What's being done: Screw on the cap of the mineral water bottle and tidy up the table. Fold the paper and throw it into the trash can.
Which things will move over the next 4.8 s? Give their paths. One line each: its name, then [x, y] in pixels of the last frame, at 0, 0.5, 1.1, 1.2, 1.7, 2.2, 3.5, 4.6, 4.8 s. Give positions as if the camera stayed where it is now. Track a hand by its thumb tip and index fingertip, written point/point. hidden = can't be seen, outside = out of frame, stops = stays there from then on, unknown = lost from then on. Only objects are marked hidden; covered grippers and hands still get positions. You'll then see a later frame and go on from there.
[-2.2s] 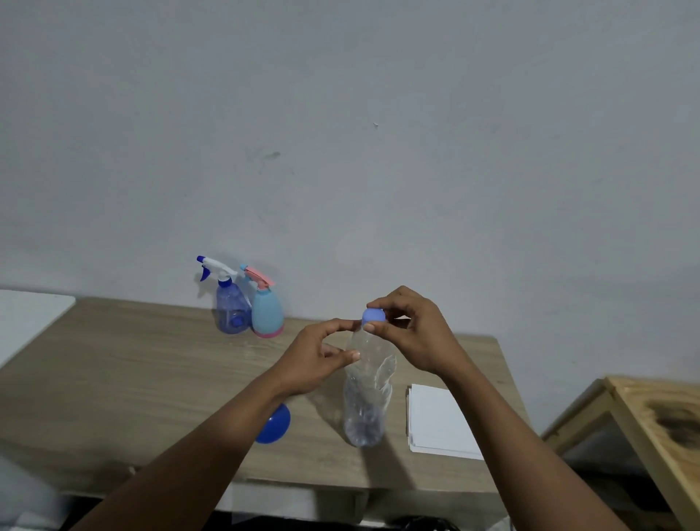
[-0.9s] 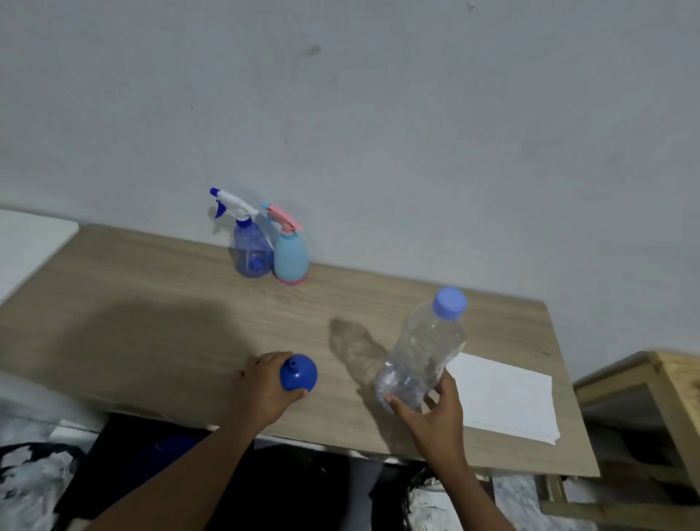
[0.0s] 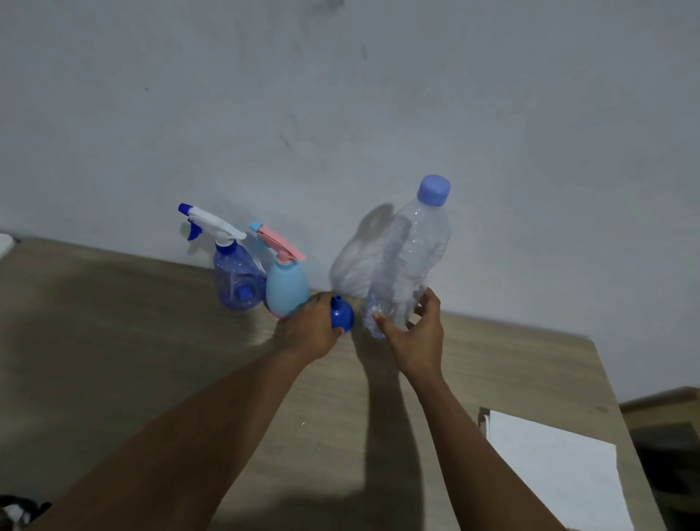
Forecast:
white paper sheet: [558, 473] [558, 473] [558, 473] [558, 473] [562, 477] [567, 481] [329, 441] [170, 364] [174, 363]
left hand: [342, 328]/[333, 298] [361, 367]/[342, 331] [501, 424]/[487, 405] [496, 419]/[485, 402] [494, 431]/[495, 432] [511, 448]/[512, 446] [268, 444]/[270, 410] [154, 380]/[148, 349] [158, 378]/[151, 344]
right hand: [376, 313]/[415, 285] [427, 382]/[470, 355] [604, 492]/[638, 457] [603, 494]/[638, 455] [606, 494]/[648, 457] [606, 495]/[647, 459] [387, 454]/[387, 418] [175, 361]/[193, 324] [182, 363]/[201, 325]

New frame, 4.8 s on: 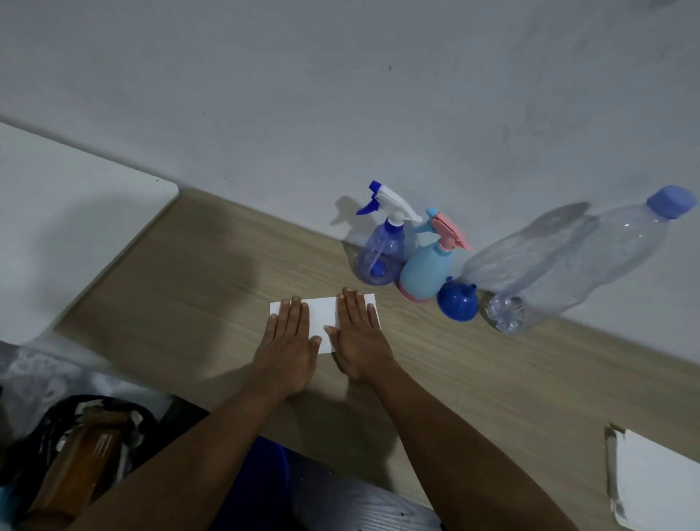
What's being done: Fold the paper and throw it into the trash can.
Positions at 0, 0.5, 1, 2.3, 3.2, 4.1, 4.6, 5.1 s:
white paper sheet: [323, 324] [414, 352] [528, 418] [390, 407] [342, 332] [440, 435] outside outside
left hand: [316, 335]/[300, 303] [414, 362]/[397, 324] [523, 430]/[517, 386] [384, 433]/[370, 386] [305, 347]/[303, 312] [391, 434]/[400, 437] outside outside
right hand: [331, 325]/[344, 294] [426, 359]/[440, 327] [547, 436]/[564, 405] [404, 424]/[416, 384] [369, 351]/[375, 319] [495, 459]/[505, 462] outside outside

